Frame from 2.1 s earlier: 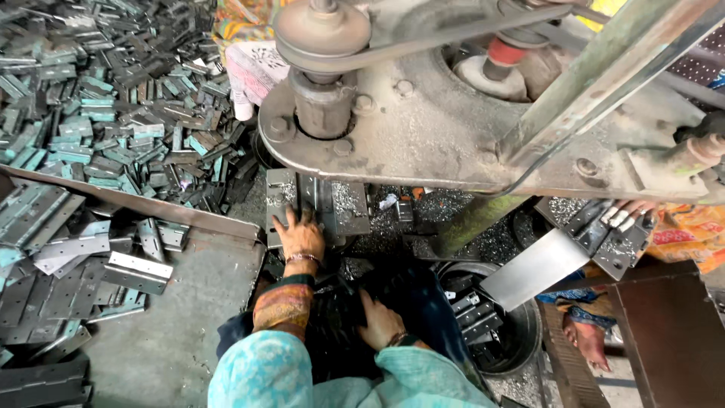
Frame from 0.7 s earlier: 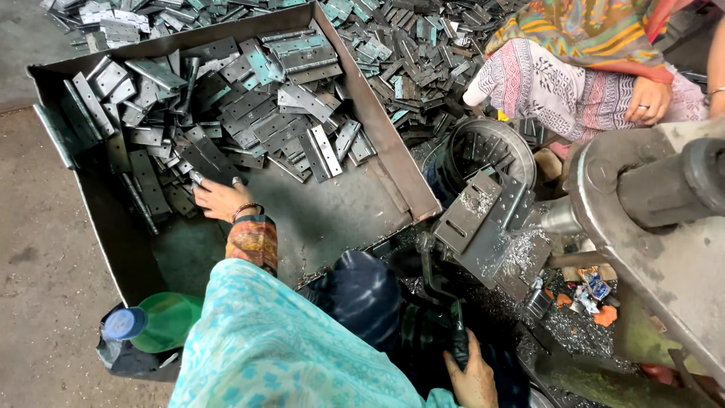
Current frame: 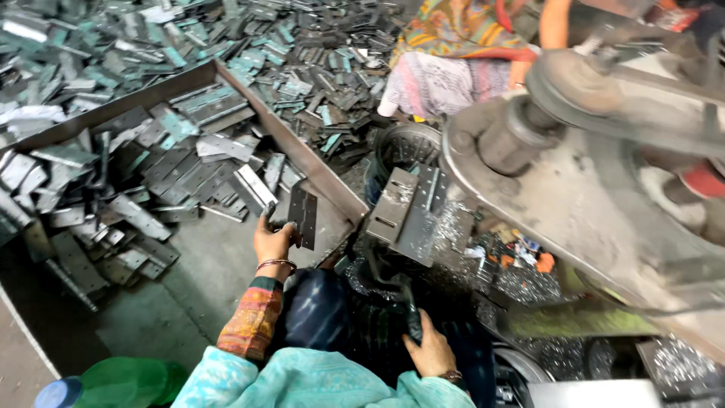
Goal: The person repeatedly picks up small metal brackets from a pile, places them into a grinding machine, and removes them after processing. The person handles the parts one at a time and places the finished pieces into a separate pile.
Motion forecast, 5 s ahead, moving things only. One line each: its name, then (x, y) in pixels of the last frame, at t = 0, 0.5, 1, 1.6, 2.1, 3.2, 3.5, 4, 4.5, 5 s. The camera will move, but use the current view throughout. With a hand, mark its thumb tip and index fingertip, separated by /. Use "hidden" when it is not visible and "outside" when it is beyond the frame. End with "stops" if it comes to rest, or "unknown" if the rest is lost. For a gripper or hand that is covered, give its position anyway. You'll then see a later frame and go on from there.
dark steel hinge: (302, 216) (428, 229) (419, 218) (428, 208) (426, 207) (433, 199) (431, 196) (430, 198) (429, 204) (422, 231)
black machine lever handle: (413, 320) (416, 308) (418, 298) (411, 314) (415, 308) (421, 301) (420, 306) (413, 315) (424, 300) (419, 305)
left hand: (291, 225)/(274, 206) (406, 259)/(430, 245) (402, 252)/(421, 238) (412, 252)/(430, 229) (414, 229)/(408, 227) (418, 226)/(415, 219) (422, 208)/(418, 204) (423, 205)/(421, 198) (417, 230)/(413, 219) (405, 256)/(408, 245)
right hand: (404, 336)/(420, 306) (407, 325)/(426, 297) (411, 320)/(431, 290) (404, 335)/(426, 308) (410, 327)/(429, 299) (410, 330)/(429, 299) (413, 333)/(433, 297) (404, 334)/(427, 304) (418, 324)/(436, 292) (409, 321)/(428, 301)

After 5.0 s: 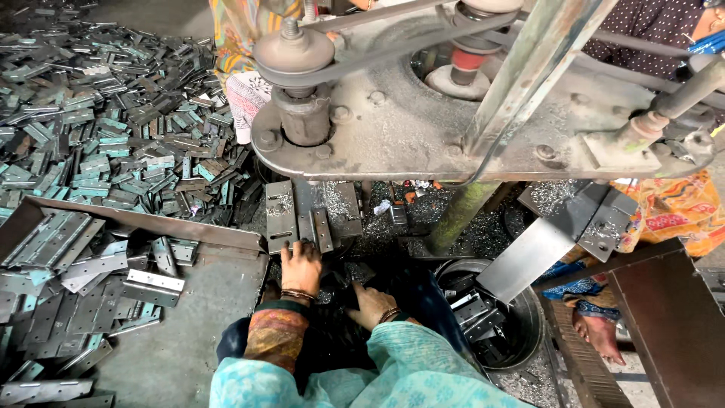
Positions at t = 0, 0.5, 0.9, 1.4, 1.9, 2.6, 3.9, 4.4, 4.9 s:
dark steel hinge: (316, 232) (339, 227) (320, 223) (316, 221) (317, 222) (312, 206) (312, 204) stops
black machine lever handle: (350, 295) (344, 281) (345, 287) (347, 295) (358, 307) (352, 290) (357, 309) (355, 312) (356, 304)
left hand: (315, 263)/(312, 252) (311, 235)/(307, 228) (326, 256)/(313, 235) (319, 250)/(313, 242) (316, 244)/(314, 236) (315, 237)/(313, 233) (317, 234)/(314, 224) (312, 227)/(306, 221) (314, 226)/(308, 221)
right hand: (348, 314)/(356, 286) (360, 238)/(366, 230) (342, 255)/(330, 242) (357, 319)/(354, 279) (361, 324)/(363, 285) (357, 314)/(360, 277) (360, 329)/(361, 290) (356, 331)/(358, 294) (360, 326)/(361, 288)

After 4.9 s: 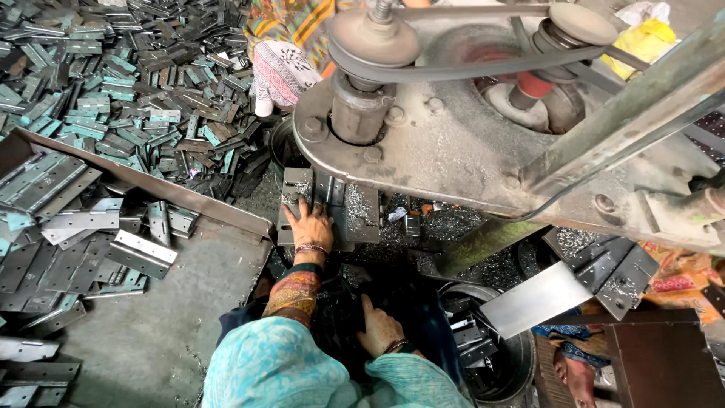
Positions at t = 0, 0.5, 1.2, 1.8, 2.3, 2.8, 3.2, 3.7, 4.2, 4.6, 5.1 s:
dark steel hinge: (330, 193) (324, 185) (302, 183) stops
dark steel hinge: hidden hidden hidden hidden hidden hidden hidden (194, 283) (191, 286) (184, 276) (305, 222)
bunch of grey and teal hinges: (51, 185) (51, 185) (51, 185) (51, 185) (84, 189) (133, 211) (155, 283) stops
black machine lever handle: (358, 308) (353, 317) (355, 302) (374, 296) (371, 290) (367, 284) (344, 289) (345, 297) (341, 300) stops
left hand: (328, 219)/(322, 212) (328, 216)/(318, 203) (132, 302)/(104, 299) (55, 217)/(18, 207) (57, 173)/(25, 177) (118, 199)/(89, 197) (190, 263)/(160, 256) (170, 306)/(152, 294) (195, 305)/(179, 288) (185, 284)/(161, 272) (294, 252)/(306, 230)
right hand: (359, 333)/(365, 292) (355, 338)/(366, 300) (353, 321)/(359, 283) (363, 306)/(369, 273) unknown

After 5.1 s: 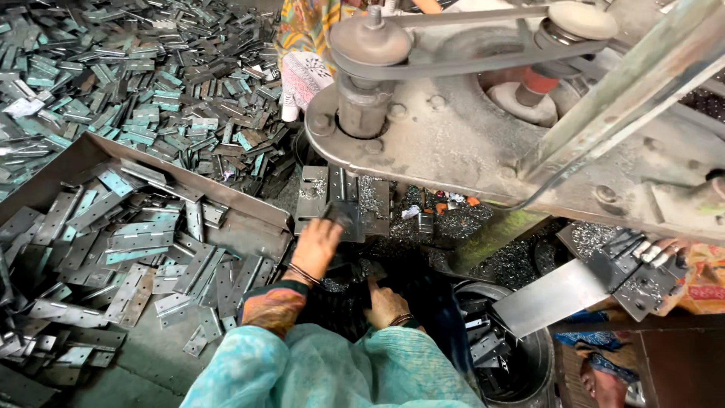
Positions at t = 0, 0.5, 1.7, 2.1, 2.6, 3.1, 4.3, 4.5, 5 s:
dark steel hinge: (339, 215) (352, 201) (355, 207) (348, 204) (349, 200) (353, 205) (353, 218) (356, 228) (369, 237)
black machine lever handle: (366, 292) (372, 284) (380, 306) (372, 290) (375, 301) (377, 311) (376, 305) (378, 299) (393, 275)
left hand: (328, 243)/(340, 223) (340, 246)/(354, 228) (347, 229)/(345, 225) (348, 227)/(342, 225) (346, 222)/(343, 221) (349, 218)/(347, 214) (349, 253)/(343, 249) (350, 255)/(345, 248) (350, 233)/(346, 225)
right hand: (367, 313)/(374, 277) (370, 306)/(380, 271) (377, 322)/(389, 289) (373, 311)/(383, 285) (373, 320)/(384, 286) (373, 329)/(384, 296) (376, 327)/(385, 292) (378, 322)/(388, 286) (386, 282)/(399, 263)

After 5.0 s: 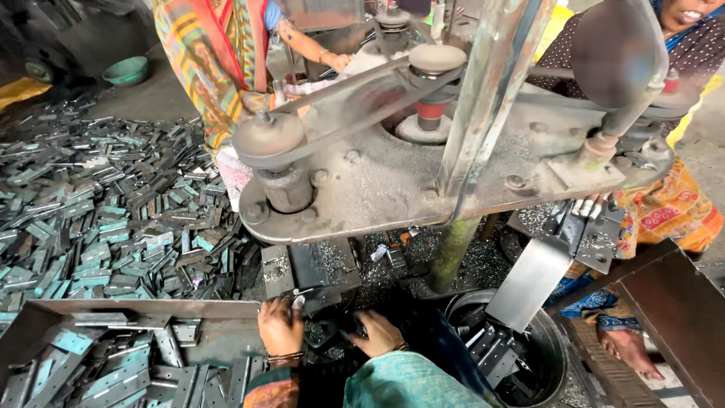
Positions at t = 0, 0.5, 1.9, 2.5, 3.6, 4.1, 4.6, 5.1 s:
dark steel hinge: (317, 299) (312, 310) (301, 280) (301, 270) (298, 274) (287, 260) stops
dark steel hinge: hidden hidden (230, 392) (230, 392) (230, 392) (230, 392) (218, 402) (208, 393)
black machine lever handle: (355, 326) hidden (350, 360) (351, 353) (357, 382) (345, 359) (342, 365) (340, 362)
left hand: (297, 303)/(290, 297) (270, 326)/(264, 307) (303, 304)/(302, 296) (300, 296)/(300, 289) (298, 288)/(294, 277) (210, 364)/(199, 352) outside (207, 401)/(184, 391)
right hand: (350, 336)/(357, 312) (341, 317)/(347, 308) (357, 385)/(355, 342) (357, 379)/(355, 340) (363, 405)/(362, 361) (350, 381)/(348, 343) (345, 384)/(341, 346) (343, 387)/(341, 347)

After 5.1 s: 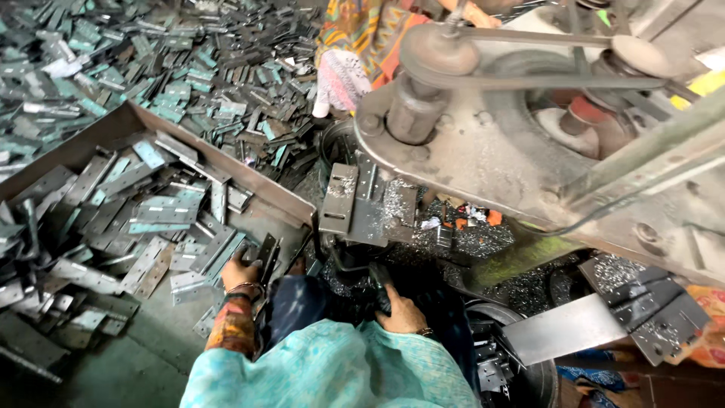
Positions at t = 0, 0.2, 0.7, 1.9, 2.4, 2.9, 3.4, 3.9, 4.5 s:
dark steel hinge: (265, 256) (293, 225) (374, 218) (386, 219) (378, 202) (382, 197) (383, 191) (383, 199) (385, 229)
black machine lever handle: (383, 295) (385, 298) (386, 290) hidden (387, 299) (391, 302) (391, 304) (396, 291) (397, 292)
left hand: (260, 262)/(246, 244) (276, 237)/(266, 217) (370, 241)/(361, 226) (374, 239)/(374, 230) (366, 227)/(369, 216) (375, 218)/(380, 207) (377, 205)/(375, 193) (376, 238)/(368, 232) (368, 232)/(368, 221)
right hand: (377, 316)/(389, 283) (380, 314)/(393, 282) (383, 312)/(396, 279) (403, 321)/(420, 291) (383, 332)/(396, 299) (389, 318)/(403, 283) (386, 329)/(400, 297) (392, 314)/(404, 281) (388, 298)/(405, 279)

